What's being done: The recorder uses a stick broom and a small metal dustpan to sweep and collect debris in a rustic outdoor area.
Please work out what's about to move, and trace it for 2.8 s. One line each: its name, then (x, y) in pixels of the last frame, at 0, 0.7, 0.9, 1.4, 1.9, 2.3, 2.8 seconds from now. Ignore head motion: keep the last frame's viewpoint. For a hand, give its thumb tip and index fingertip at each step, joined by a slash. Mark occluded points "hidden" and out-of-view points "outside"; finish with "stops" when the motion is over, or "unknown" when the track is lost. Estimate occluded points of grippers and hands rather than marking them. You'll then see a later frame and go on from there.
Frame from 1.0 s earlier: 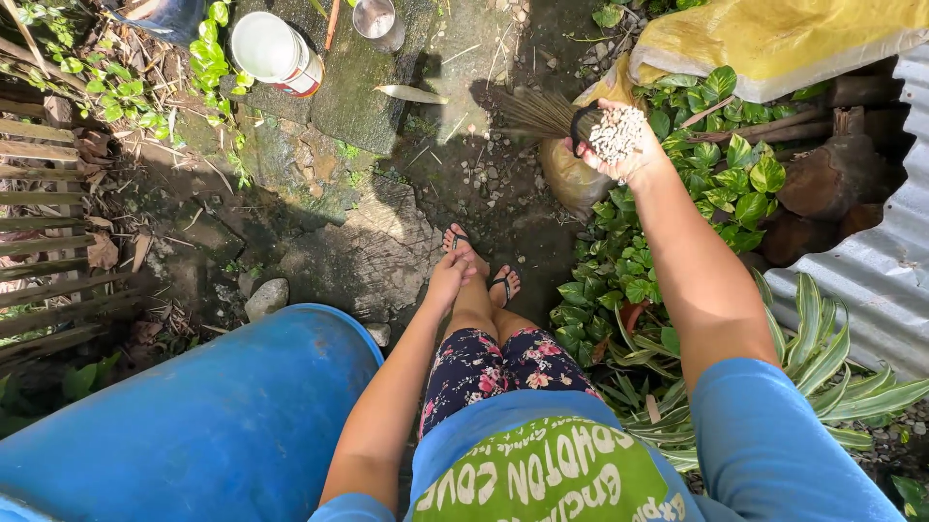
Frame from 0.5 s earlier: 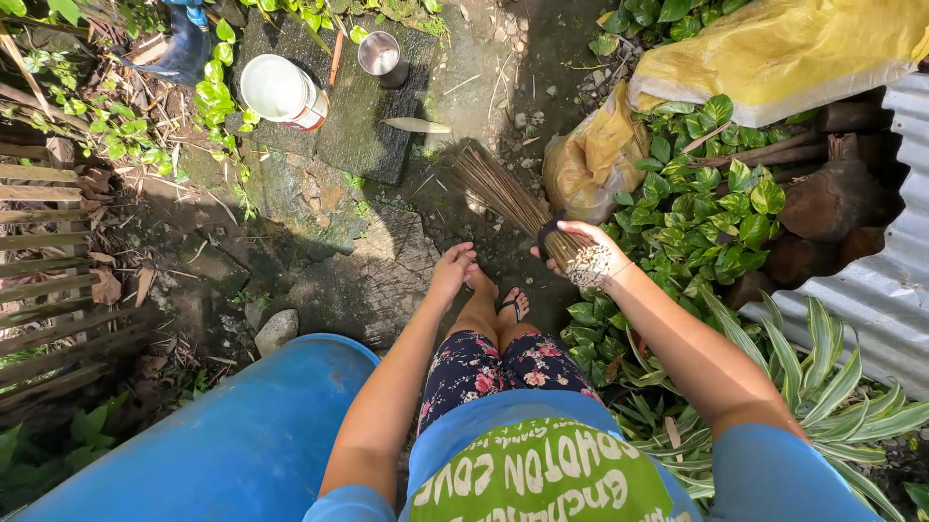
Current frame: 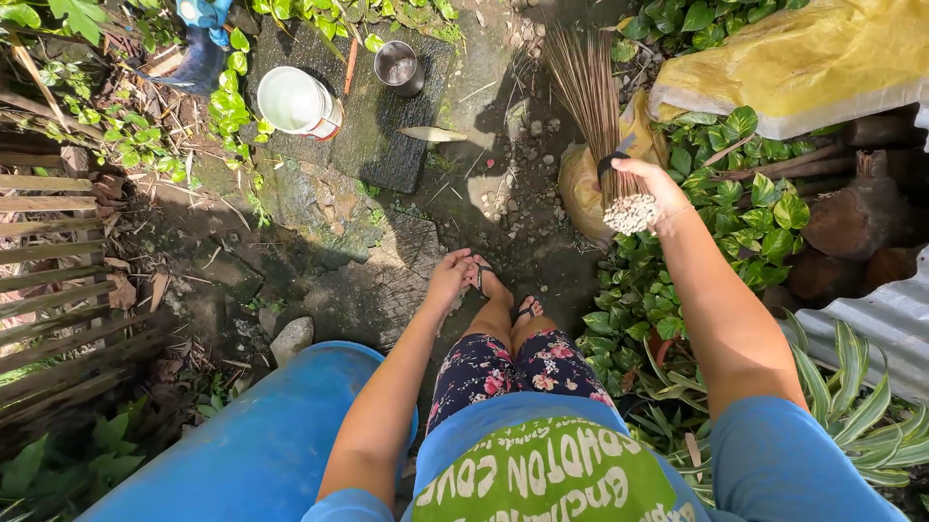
stick broom: (602, 128) (483, 217) (515, 162) (504, 220) (619, 11) (574, 134) outside
long pale dry leaf: (433, 133) (433, 133) (434, 116) (474, 5) stops
left hand: (465, 259)/(469, 249) (454, 266)/(458, 255) (457, 260)/(459, 249) (474, 230)/(475, 222) (490, 216)/(489, 208) (521, 160)/(520, 155) (526, 149)/(524, 143)
right hand: (617, 161)/(602, 163) (523, 196)/(498, 215) (559, 163)/(542, 180) (542, 218)/(529, 243) (625, 71)/(612, 80) (623, 117)/(599, 147) (657, 28)/(636, 48)

